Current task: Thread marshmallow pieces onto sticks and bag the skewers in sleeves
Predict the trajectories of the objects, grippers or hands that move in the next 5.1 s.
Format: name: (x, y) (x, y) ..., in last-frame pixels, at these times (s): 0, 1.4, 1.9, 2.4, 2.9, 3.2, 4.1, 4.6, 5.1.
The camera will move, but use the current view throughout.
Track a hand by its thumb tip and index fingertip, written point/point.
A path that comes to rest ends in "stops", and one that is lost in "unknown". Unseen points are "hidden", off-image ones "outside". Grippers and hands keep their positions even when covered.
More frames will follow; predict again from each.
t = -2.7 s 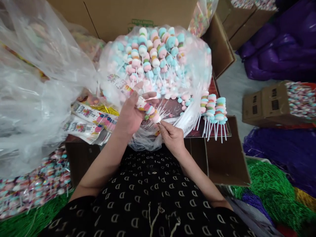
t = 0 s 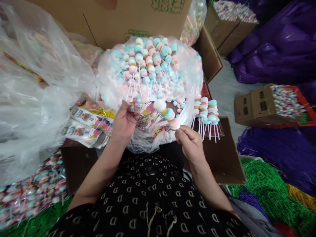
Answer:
white-tipped marshmallow skewer: (168, 115) (168, 121) (164, 122) (160, 122) (157, 120) (154, 118) (145, 108) (154, 100) (149, 104)
clear printed sleeve: (141, 111) (143, 112) (146, 115) (148, 116) (149, 116) (150, 116) (144, 107) (154, 102) (149, 104)
left hand: (125, 96)/(128, 104) (136, 98)/(132, 106) (136, 97)/(132, 106) (139, 99)/(133, 108) (143, 103)/(137, 110) (143, 101)/(140, 108) (154, 112)/(156, 112) (161, 121)/(158, 127) (161, 115)/(156, 122)
right hand: (176, 129)/(171, 130) (182, 131)/(179, 131) (180, 133)/(178, 132) (178, 134)/(174, 135) (174, 133)/(172, 134) (170, 132)/(168, 134) (160, 132)/(155, 130) (161, 130)/(155, 123) (158, 134)/(153, 125)

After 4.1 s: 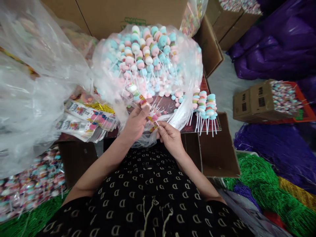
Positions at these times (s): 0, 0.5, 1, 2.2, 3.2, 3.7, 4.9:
white-tipped marshmallow skewer: (141, 101) (151, 93) (146, 97) (180, 122) (64, 99) (73, 96) (120, 102)
clear printed sleeve: (140, 100) (151, 95) (146, 97) (181, 122) (63, 98) (72, 95) (121, 100)
gold twist tie: hidden hidden hidden hidden hidden (115, 103) (113, 114)
left hand: (151, 104)/(153, 106) (158, 114)/(155, 121) (157, 107)/(153, 115) (173, 133)/(171, 141) (75, 105)/(80, 117) (83, 106)/(88, 115) (117, 113)/(114, 131)
right hand: (157, 126)/(152, 124) (158, 124)/(152, 117) (154, 128)/(149, 119) (168, 130)/(171, 124) (107, 111)/(107, 113) (118, 103)/(118, 107) (114, 118)/(116, 113)

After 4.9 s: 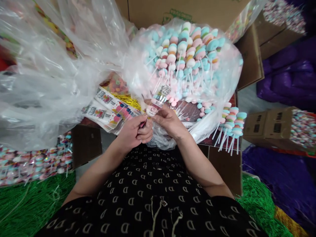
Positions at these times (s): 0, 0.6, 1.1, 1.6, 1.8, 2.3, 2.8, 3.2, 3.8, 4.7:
white-tipped marshmallow skewer: (157, 101) (157, 97) (166, 95) (172, 125) (174, 114) (179, 124) (180, 120) (262, 158) hidden hidden
clear printed sleeve: (159, 99) (158, 94) (167, 92) (172, 127) (174, 116) (178, 126) (180, 119) (265, 156) hidden hidden
gold twist tie: (147, 112) (155, 111) (162, 113) (174, 108) (180, 106) (183, 117) (191, 127) hidden hidden hidden
left hand: (151, 111)/(144, 130) (154, 104)/(153, 120) (163, 111)/(157, 123) (162, 122)/(179, 124) (175, 131)/(176, 135) (178, 121)/(170, 139) (178, 131)/(178, 126) (179, 125)/(182, 120) (125, 108)/(123, 104) (126, 101)/(125, 102)
right hand: (149, 116)/(147, 111) (156, 110)/(155, 115) (163, 113)/(161, 118) (171, 111)/(169, 115) (183, 106)/(179, 109) (184, 119)/(181, 121) (190, 128)/(185, 130) (252, 163)/(252, 163) (243, 144)/(249, 142) (161, 130)/(153, 125)

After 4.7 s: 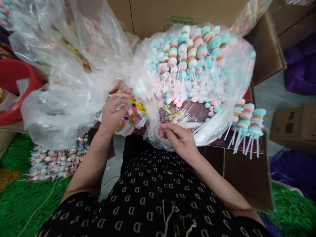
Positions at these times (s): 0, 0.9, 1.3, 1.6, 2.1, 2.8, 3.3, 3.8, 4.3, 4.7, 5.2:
clear printed sleeve: (123, 109) (179, 119) (179, 117) (185, 123) (196, 128) (181, 116) (180, 118) (184, 120) (185, 122) (182, 122) (184, 124)
blue-tipped marshmallow skewer: (257, 124) (257, 124) (257, 124) (257, 124) (257, 124) (276, 121) (212, 131) (214, 133) (215, 134) (213, 135) (241, 124)
left hand: (132, 105)/(131, 105) (171, 117)/(164, 124) (172, 115)/(165, 122) (183, 121)/(173, 124) (187, 119)/(179, 127) (181, 109)/(167, 122) (179, 109)/(165, 120) (178, 110)/(169, 118) (183, 114)/(173, 121) (176, 112)/(170, 119) (179, 114)/(171, 121)
right hand: (165, 130)/(156, 126) (188, 120)/(183, 120) (190, 117)/(185, 123) (201, 116)/(194, 129) (222, 127)/(211, 140) (267, 139)/(256, 136) (230, 147)/(223, 144) (234, 148)/(226, 144) (233, 149)/(230, 143) (231, 151)/(228, 146) (252, 145)/(237, 143)

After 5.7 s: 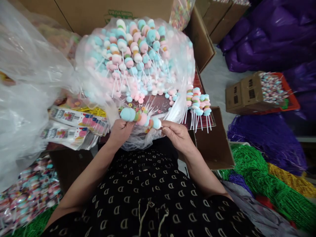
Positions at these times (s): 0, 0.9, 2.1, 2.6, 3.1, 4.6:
clear printed sleeve: (140, 119) (134, 117) (142, 123) (143, 124) (133, 111) (125, 103)
blue-tipped marshmallow skewer: (142, 118) (172, 109) (156, 126) (152, 126) (140, 115) (124, 103)
right hand: (162, 129)/(152, 130) (185, 125)/(178, 126) (174, 132)/(170, 131) (167, 131)/(164, 136) (155, 129)/(148, 128) (143, 130)/(138, 133)

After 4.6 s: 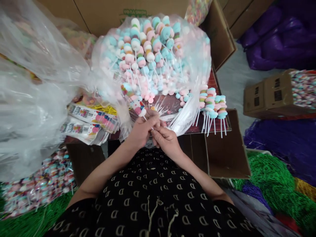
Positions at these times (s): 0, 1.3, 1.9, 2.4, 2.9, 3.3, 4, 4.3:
clear printed sleeve: (135, 102) (145, 106) (147, 106) (152, 104) stops
blue-tipped marshmallow skewer: (135, 102) (145, 105) (147, 106) (152, 102) (156, 101) (153, 101) (152, 99) (154, 97)
left hand: (156, 113)/(153, 115) (154, 120)/(152, 122) (153, 119)/(149, 126) (150, 112)/(148, 122) (153, 116)/(154, 116) (152, 116)/(151, 112) (147, 117)/(150, 111) (148, 116)/(145, 122)
right hand: (152, 131)/(146, 132) (153, 117)/(149, 117) (155, 118)/(152, 120) (155, 124)/(151, 125) (157, 116)/(153, 114) (152, 118)/(149, 122) (140, 129)/(142, 133) (148, 125)/(147, 126)

